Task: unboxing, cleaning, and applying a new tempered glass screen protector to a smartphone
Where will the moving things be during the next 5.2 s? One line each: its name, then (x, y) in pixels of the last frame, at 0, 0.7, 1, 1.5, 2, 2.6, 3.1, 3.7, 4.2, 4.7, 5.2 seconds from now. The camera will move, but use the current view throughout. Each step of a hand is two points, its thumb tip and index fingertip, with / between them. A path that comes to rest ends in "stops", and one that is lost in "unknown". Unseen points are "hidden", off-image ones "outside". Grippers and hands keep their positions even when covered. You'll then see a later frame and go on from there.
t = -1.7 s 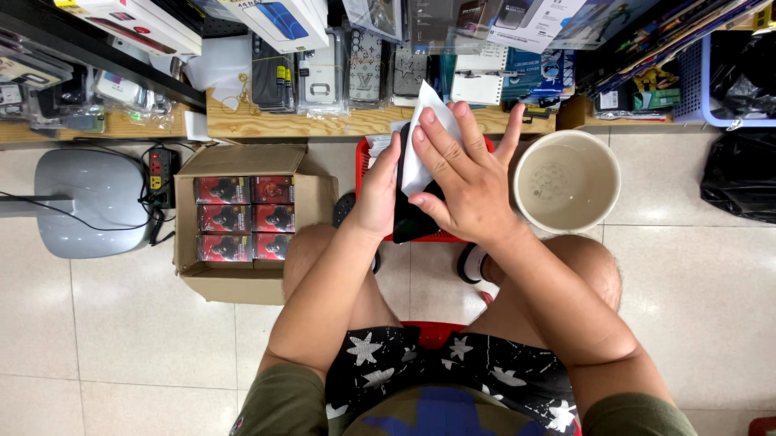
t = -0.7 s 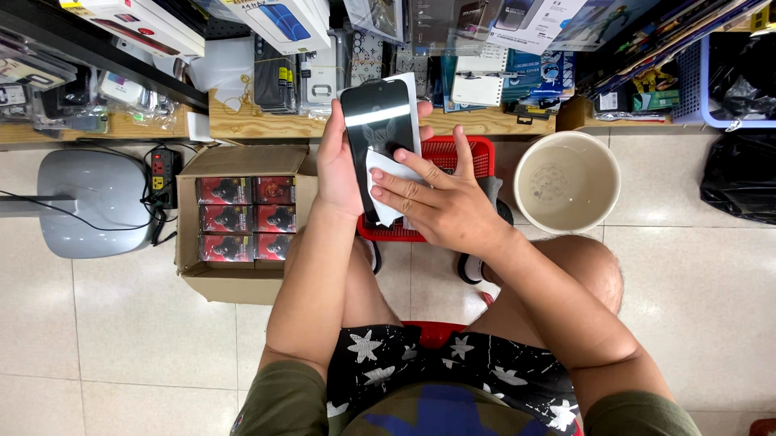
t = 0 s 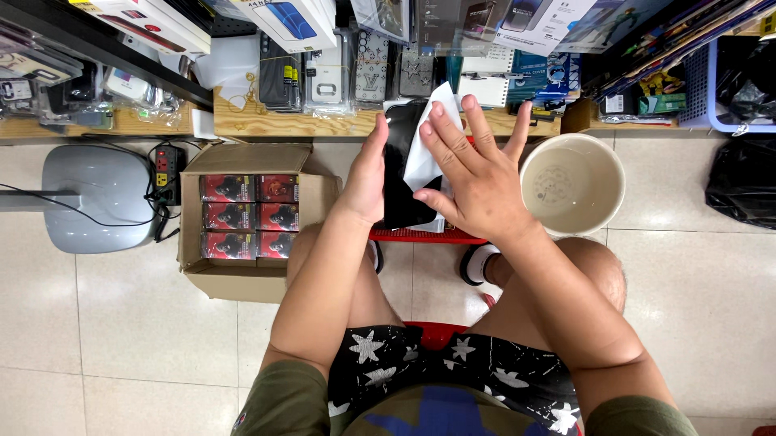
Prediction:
black tempered glass screen protector: (411, 165) (405, 139) (408, 130) (435, 156) (413, 134) (436, 166) (413, 144) (433, 162) (431, 159) (385, 128) (377, 121)
white cleaning wipe: (432, 137) (424, 153) (428, 152) (460, 117) (427, 141) (448, 127) (406, 178) (438, 137) (420, 155) (389, 192) (391, 188)
white protective sleeve: (415, 165) (408, 146) (409, 137) (434, 159) (412, 141) (416, 145) (420, 149) (429, 158) (435, 164) (390, 132) (383, 125)
left hand: (384, 116)/(433, 109) (367, 106)/(413, 104) (379, 120)/(420, 109) (408, 138)/(448, 127) (415, 139)/(451, 131) (400, 139)/(450, 133) (368, 110)/(439, 112) (397, 134)/(447, 134) (381, 136)/(441, 124) (345, 110)/(412, 105) (332, 112)/(408, 99)
right hand: (414, 198)/(419, 127) (414, 198)/(404, 154) (418, 189)/(410, 151) (427, 178)/(448, 108) (400, 199)/(419, 131) (422, 200)/(426, 127) (401, 225)/(386, 174) (424, 194)/(413, 139) (411, 211)/(401, 151) (392, 237)/(374, 197) (395, 233)/(378, 190)

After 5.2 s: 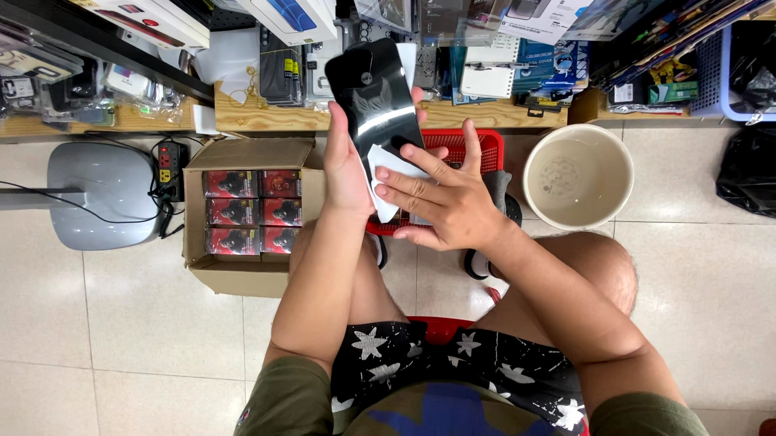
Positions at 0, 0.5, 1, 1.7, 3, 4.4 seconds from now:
black tempered glass screen protector: (377, 114) (367, 105) (350, 107) (430, 146) (363, 116) (345, 115)
white cleaning wipe: (393, 183) (396, 183) (401, 165) (444, 125) (409, 152) (400, 153)
white protective sleeve: (383, 119) (372, 113) (355, 112) (430, 153) (362, 116) (345, 115)
left hand: (331, 106)/(409, 91) (321, 106)/(393, 80) (299, 103)/(361, 67) (401, 142)/(439, 112) (326, 125)/(383, 77) (308, 137)/(352, 71)
right hand: (397, 229)/(379, 186) (396, 233)/(379, 188) (399, 218)/(389, 172) (426, 199)/(432, 127) (395, 207)/(400, 145) (389, 208)/(392, 146)

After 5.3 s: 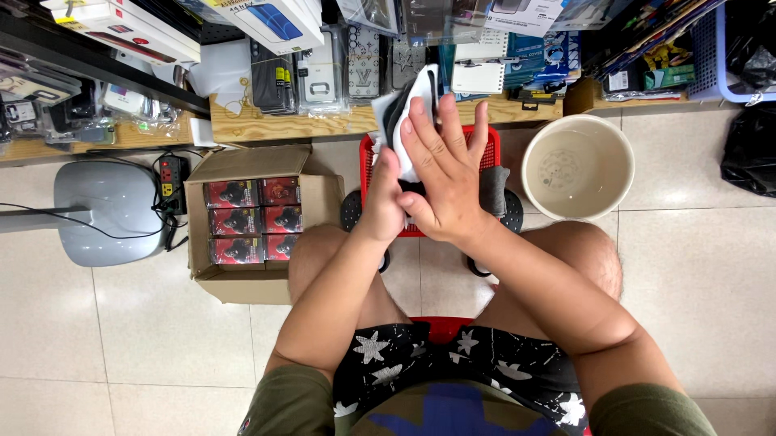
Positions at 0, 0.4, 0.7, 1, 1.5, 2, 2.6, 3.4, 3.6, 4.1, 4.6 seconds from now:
black tempered glass screen protector: (412, 139) (417, 139) (380, 130) (339, 112) (350, 121) (444, 157) (349, 117) (380, 125) (420, 145) (440, 161) (403, 140)
white cleaning wipe: (415, 124) (413, 127) (383, 152) (378, 173) (392, 162) (446, 106) (398, 148) (410, 139) (435, 116) (438, 110) (392, 155)
white protective sleeve: (404, 143) (412, 140) (377, 130) (338, 115) (349, 121) (436, 155) (346, 117) (378, 127) (414, 147) (409, 143) (404, 140)
left hand: (390, 166)/(400, 113) (393, 145)/(421, 115) (336, 132)/(394, 95) (300, 113)/(354, 71) (311, 138)/(352, 80) (417, 163)/(451, 143) (318, 132)/(364, 80) (339, 137)/(379, 99) (380, 142)/(410, 110) (410, 142)/(448, 125) (347, 130)/(430, 109)
right hand: (398, 204)/(397, 123) (399, 205)/(397, 128) (376, 222)/(369, 156) (368, 233)/(360, 179) (379, 224)/(376, 162) (422, 192)/(429, 109) (389, 209)/(388, 146) (389, 201)/(393, 136) (406, 190)/(419, 115) (413, 194)/(424, 111) (387, 224)/(378, 161)

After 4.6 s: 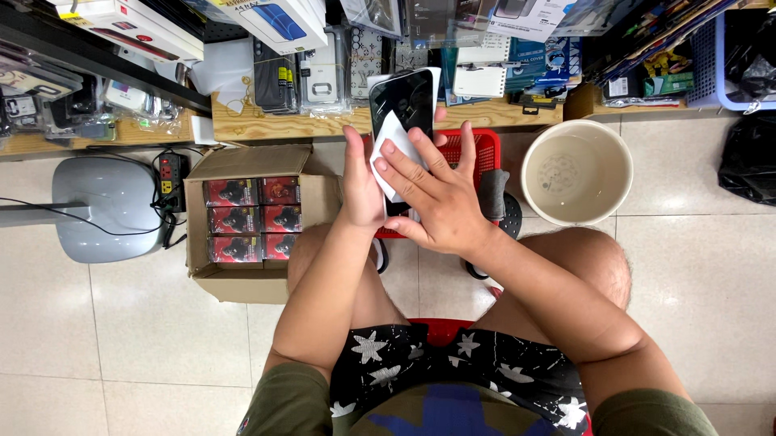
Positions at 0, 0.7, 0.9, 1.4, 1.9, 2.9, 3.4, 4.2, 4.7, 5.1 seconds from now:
black tempered glass screen protector: (404, 140) (349, 117) (396, 137) (429, 156) (436, 166) (367, 123) (348, 119) (427, 160) (409, 148) (376, 128)
white cleaning wipe: (393, 155) (388, 160) (410, 132) (443, 117) (437, 121) (377, 181) (401, 155) (460, 115) (470, 107) hidden
white protective sleeve: (405, 140) (349, 119) (394, 137) (424, 155) (431, 162) (368, 124) (348, 119) (423, 157) (411, 144) (377, 123)
left hand: (348, 130)/(431, 110) (301, 111)/(368, 77) (356, 129)/(408, 104) (405, 149)/(432, 119) (409, 150)/(438, 122) (319, 108)/(394, 93) (297, 105)/(362, 74) (394, 132)/(423, 113) (372, 118)/(444, 114) (330, 107)/(396, 90)
right hand: (387, 224)/(379, 161) (385, 214)/(378, 165) (398, 197)/(398, 134) (430, 187)/(431, 118) (421, 194)/(424, 122) (374, 216)/(361, 191) (397, 184)/(387, 159) (465, 122)/(466, 93) (494, 93)/(483, 86) (442, 152)/(439, 165)

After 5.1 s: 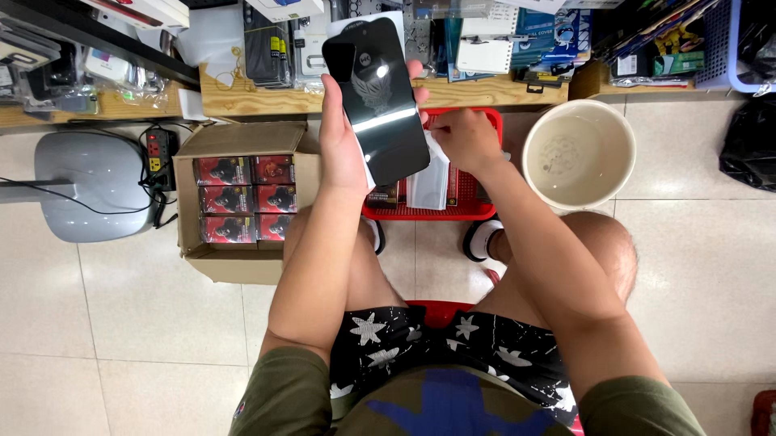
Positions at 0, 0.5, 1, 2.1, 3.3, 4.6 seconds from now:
black tempered glass screen protector: (376, 102) (369, 101) (373, 98) (469, 192) (601, 98) (517, 178)
white protective sleeve: (377, 97) (368, 99) (371, 98) (485, 167) (443, 176) (438, 159)
left hand: (326, 78)/(398, 60) (317, 81)/(390, 58) (323, 76)/(395, 59) (434, 128)/(523, 172) (457, 165)/(455, 166) (448, 135)/(429, 145)
right hand: (442, 130)/(439, 144) (415, 182)/(413, 179) (455, 184)/(457, 178) (569, 144)/(509, 33) (731, 46)/outside (561, 75)/(523, 58)

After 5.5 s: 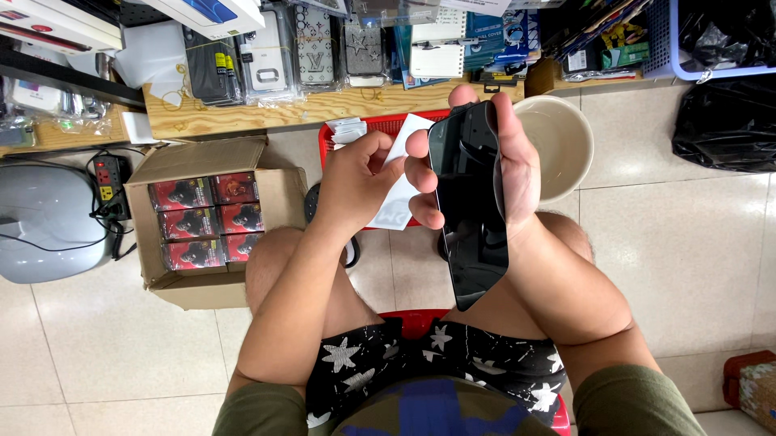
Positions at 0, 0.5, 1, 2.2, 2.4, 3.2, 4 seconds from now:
black tempered glass screen protector: (468, 202) (467, 175) (464, 177) (535, 92) (527, 100) (535, 109) (510, 97)
white protective sleeve: (398, 176) (394, 178) (393, 179) (421, 203) (426, 210) (430, 225) (441, 209)
left hand: (400, 160)/(392, 166) (399, 160)/(384, 173) (398, 160)/(390, 171) (412, 180)/(410, 188) (419, 187)/(415, 198) (425, 203)/(427, 211) (437, 192)/(423, 196)
right hand: (502, 103)/(458, 95) (524, 89)/(466, 77) (528, 92)/(464, 77) (637, 25)/outside (621, 25)/outside (631, 36)/(562, 3) (593, 38)/(534, 1)

